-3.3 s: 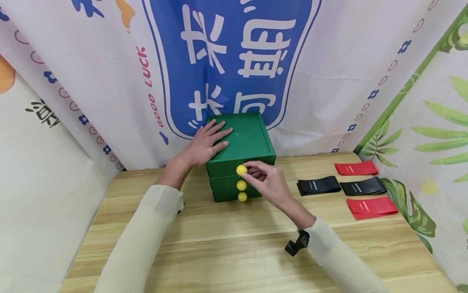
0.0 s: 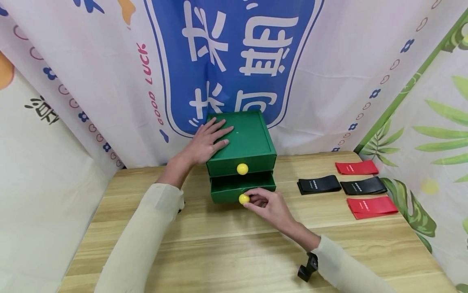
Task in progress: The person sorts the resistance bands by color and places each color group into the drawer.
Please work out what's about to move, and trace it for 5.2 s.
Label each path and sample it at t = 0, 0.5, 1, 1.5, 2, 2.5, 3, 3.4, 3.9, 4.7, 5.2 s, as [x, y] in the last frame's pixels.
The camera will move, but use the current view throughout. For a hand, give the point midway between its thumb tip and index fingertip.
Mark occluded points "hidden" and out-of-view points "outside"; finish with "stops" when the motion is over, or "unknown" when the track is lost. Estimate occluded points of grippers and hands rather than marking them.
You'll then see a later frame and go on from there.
right hand: [238, 201] [239, 209] [240, 218] [243, 219] [266, 216] [293, 197] [297, 187] [298, 185] [296, 186] stops

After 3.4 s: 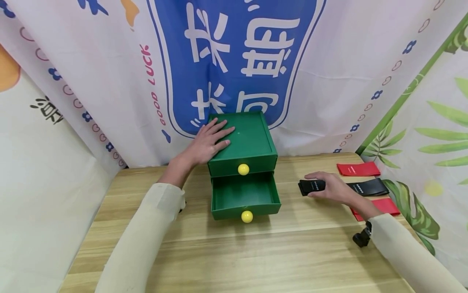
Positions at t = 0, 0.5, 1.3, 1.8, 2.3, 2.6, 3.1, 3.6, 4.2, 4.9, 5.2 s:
black resistance band: [318, 187] [317, 187] [317, 188] [314, 187] [314, 186] [317, 189] [308, 181] [303, 178] [293, 173] [265, 179] [260, 183]
right hand: [299, 186] [298, 187] [295, 189] [295, 187] [297, 182] [299, 176] [301, 169] [297, 166] [285, 164] [257, 173] [251, 182]

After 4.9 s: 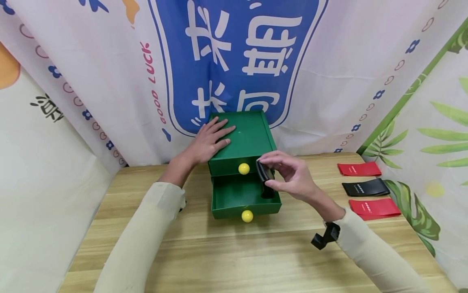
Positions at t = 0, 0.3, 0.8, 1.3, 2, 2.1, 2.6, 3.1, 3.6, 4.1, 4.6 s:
black resistance band: [265, 179] [260, 182] [255, 188] [249, 193] [243, 198] stops
right hand: [258, 173] [252, 181] [242, 188] [239, 191] [252, 190] [256, 189] [281, 183] [298, 182] [313, 182] [328, 184] [336, 189]

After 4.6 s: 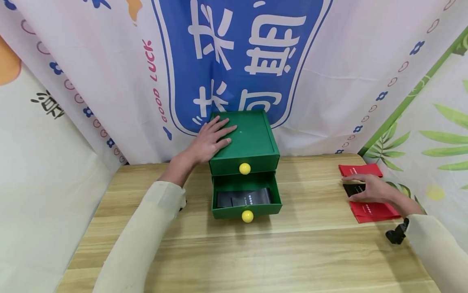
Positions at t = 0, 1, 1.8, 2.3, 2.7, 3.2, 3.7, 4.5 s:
black resistance band: [361, 190] [359, 190] [357, 188] [356, 189] [351, 186] [339, 181] [326, 177] [302, 173]
right hand: [337, 191] [338, 190] [337, 182] [339, 176] [337, 172] [331, 168] [317, 166] [295, 164]

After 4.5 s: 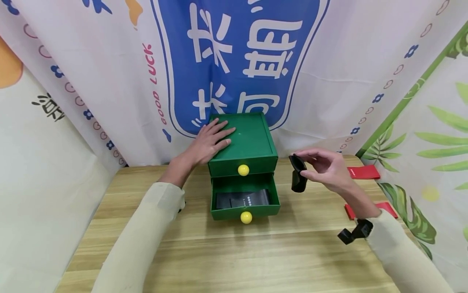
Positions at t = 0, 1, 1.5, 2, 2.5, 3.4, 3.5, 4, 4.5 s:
black resistance band: [298, 173] [265, 183] [257, 187] [250, 191] [240, 196] stops
right hand: [292, 165] [257, 176] [246, 187] [238, 193] [238, 194] [248, 211] [249, 214] [246, 224] [242, 222]

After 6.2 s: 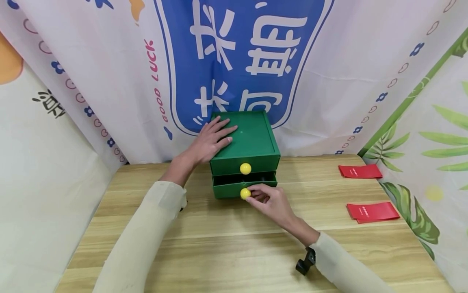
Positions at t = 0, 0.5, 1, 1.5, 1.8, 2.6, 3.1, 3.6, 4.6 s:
green drawer with yellow knob: hidden [242, 194] [242, 194] [242, 194] [242, 194] [243, 193] [243, 195] [244, 201] [245, 209]
right hand: [240, 195] [240, 188] [239, 185] [242, 189] [242, 195] [237, 196] [237, 198] [238, 211] [240, 229]

